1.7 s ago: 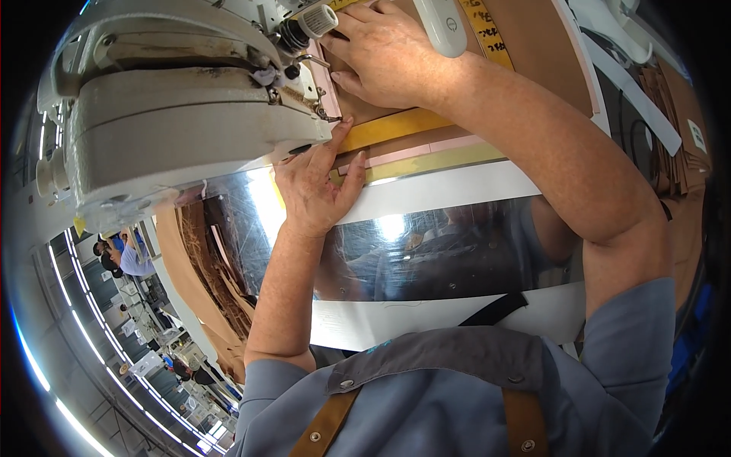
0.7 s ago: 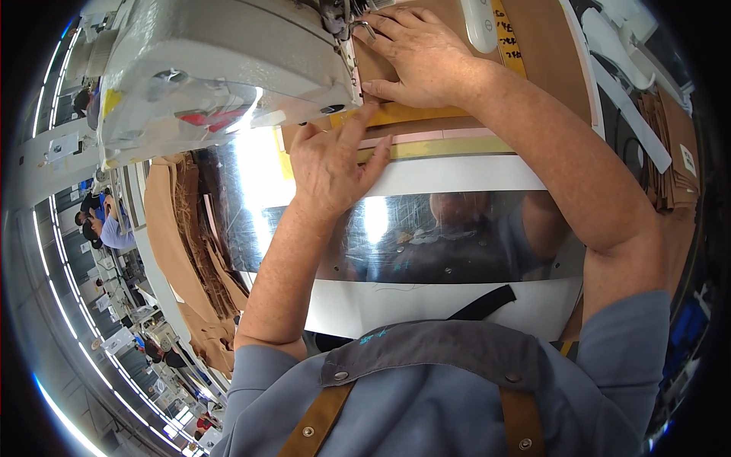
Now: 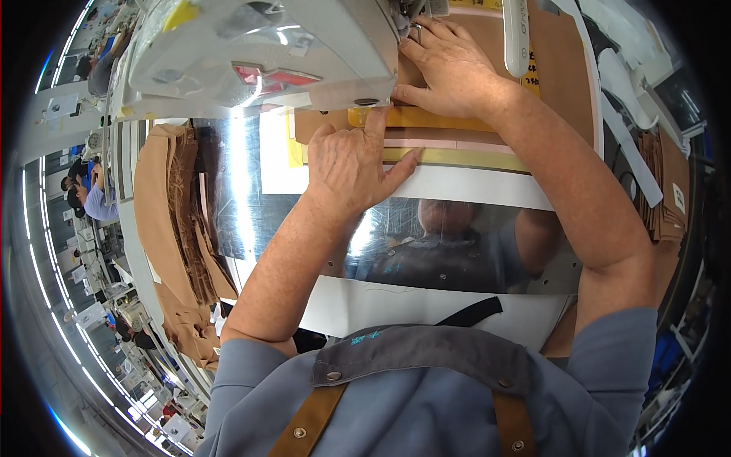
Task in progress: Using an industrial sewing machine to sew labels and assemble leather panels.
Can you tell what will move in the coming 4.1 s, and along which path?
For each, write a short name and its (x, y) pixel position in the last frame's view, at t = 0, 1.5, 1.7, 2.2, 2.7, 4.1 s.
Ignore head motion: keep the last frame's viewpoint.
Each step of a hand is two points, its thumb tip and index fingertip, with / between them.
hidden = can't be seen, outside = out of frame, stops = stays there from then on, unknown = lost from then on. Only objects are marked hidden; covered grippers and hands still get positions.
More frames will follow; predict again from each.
brown panel with labeled pocket: (451, 71) (450, 70) (450, 67) (449, 70) (448, 85) (449, 149)
left hand: (413, 153)/(381, 102) (428, 148)/(393, 101) (430, 146)/(397, 98) (430, 149)/(394, 100) (420, 163)/(394, 116) (399, 236)/(391, 186)

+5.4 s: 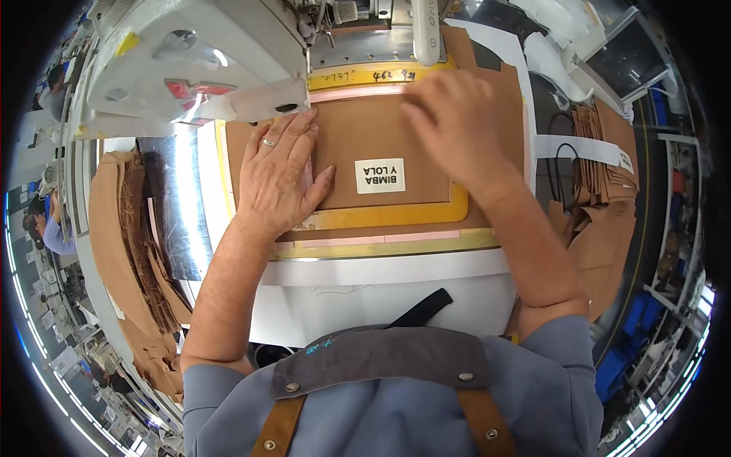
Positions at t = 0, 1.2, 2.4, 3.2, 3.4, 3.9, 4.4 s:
left hand: (325, 168)/(314, 130) (323, 165)/(313, 128) (325, 167)/(313, 129) (373, 183)/(356, 119) (370, 185)/(352, 123) (369, 187)/(353, 127) (361, 179)/(339, 127)
right hand: (401, 121)/(401, 97) (441, 98)/(447, 100) (426, 139)/(438, 105) (389, 143)/(392, 104) (386, 145)/(388, 103) (360, 145)/(361, 106) (365, 139)/(358, 107)

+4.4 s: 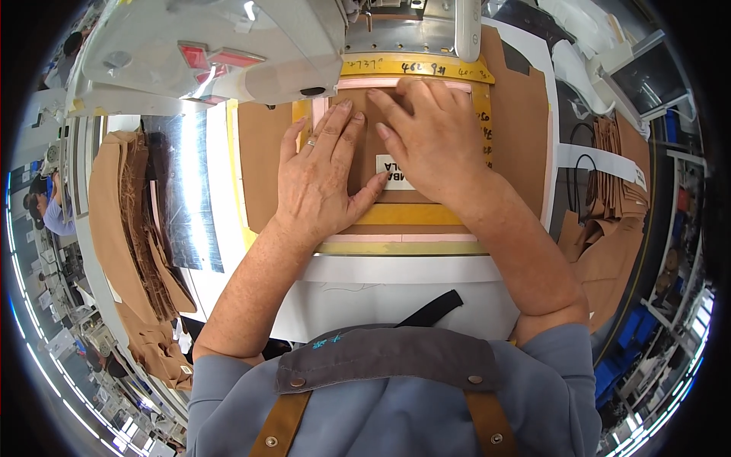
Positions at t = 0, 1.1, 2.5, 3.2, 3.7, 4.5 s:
brown panel with labeled pocket: (395, 150) (406, 145) (409, 141) (408, 145) (400, 148) (395, 146)
left hand: (378, 173)/(359, 117) (454, 171)/(464, 114) (454, 156)/(463, 106) (454, 152)/(467, 106) (401, 166)/(398, 116) (370, 157)/(356, 108)
right hand: (385, 132)/(380, 98) (480, 175)/(478, 151) (465, 222)/(471, 209) (466, 171)/(471, 142) (456, 157)/(457, 127) (374, 141)/(380, 93)

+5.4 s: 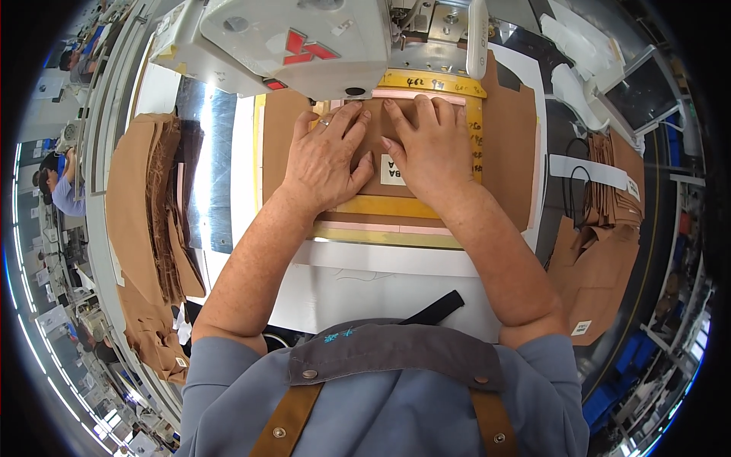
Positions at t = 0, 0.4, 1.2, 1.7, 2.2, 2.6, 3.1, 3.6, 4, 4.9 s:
brown panel with labeled pocket: (400, 150) (383, 149) (357, 148) (337, 147) (319, 147) (314, 148) (315, 152) (317, 154) (318, 152) (323, 151)
left hand: (365, 156)/(364, 116) (345, 154)/(344, 115) (339, 150)/(323, 104) (326, 149)/(312, 104) (310, 148)/(295, 105) (341, 147)/(351, 112) (351, 147)/(362, 111) stops
right hand: (390, 141)/(392, 103) (382, 143)/(388, 105) (393, 148)/(406, 112) (376, 147)/(385, 109) (360, 148)/(365, 111) (360, 148)/(363, 112) (371, 197)/(366, 179) (372, 208)/(369, 193) (371, 217)/(368, 195) (367, 217)/(364, 196)

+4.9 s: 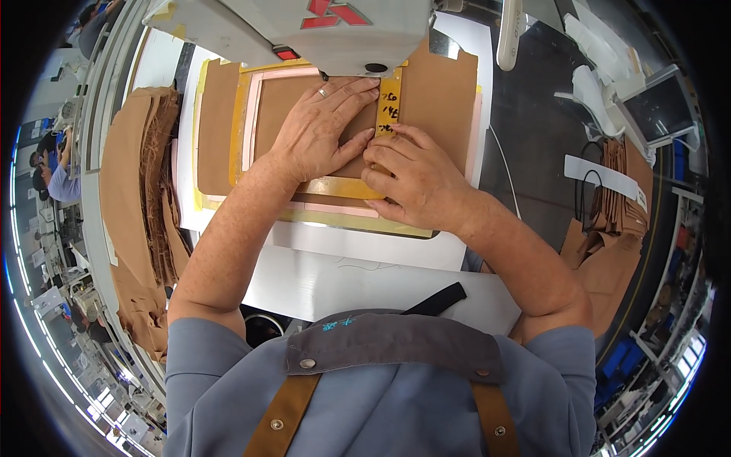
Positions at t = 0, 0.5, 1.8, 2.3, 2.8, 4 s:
brown panel with labeled pocket: (331, 130) (330, 129) (333, 108) (331, 87) (333, 74) (342, 80)
left hand: (364, 131)/(374, 91) (365, 130)/(374, 90) (369, 112)/(375, 91) (369, 105)/(375, 90) (366, 117)/(375, 92) (349, 119)/(350, 80)
right hand: (373, 203)/(373, 181) (372, 199)/(372, 180) (374, 176)/(375, 161) (379, 150)/(375, 132) (391, 131)/(388, 112) (402, 102)/(396, 82)

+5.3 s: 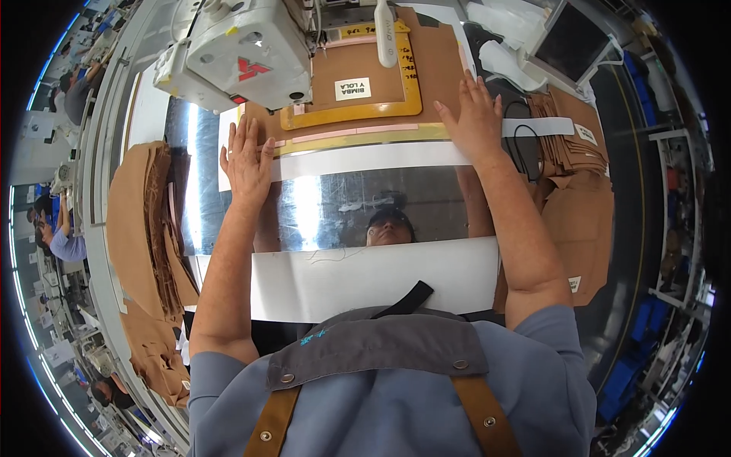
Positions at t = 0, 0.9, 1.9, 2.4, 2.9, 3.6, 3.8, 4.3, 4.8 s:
brown panel with labeled pocket: (356, 78) (378, 178) (547, 235) (565, 238) stops
white fabric strip: (539, 127) (539, 127) (539, 127) (539, 127) (526, 128) (375, 192) (359, 166) (350, 131) (349, 130)
left hand: (272, 140)/(256, 121) (334, 279)/(307, 230) (404, 259)/(415, 246) (310, 197)/(295, 172) (319, 201)/(306, 179) (372, 204)/(363, 175) (331, 182)/(326, 182) (314, 145)/(303, 145) (336, 168)/(319, 141)
right hand: (443, 103)/(459, 81) (470, 175)/(485, 152) (608, 281)/(618, 283) (527, 121)/(532, 113) (548, 129)/(554, 122) (391, 183)/(390, 179) (390, 152)/(391, 150) (391, 171)/(387, 140) (377, 177)/(387, 129)

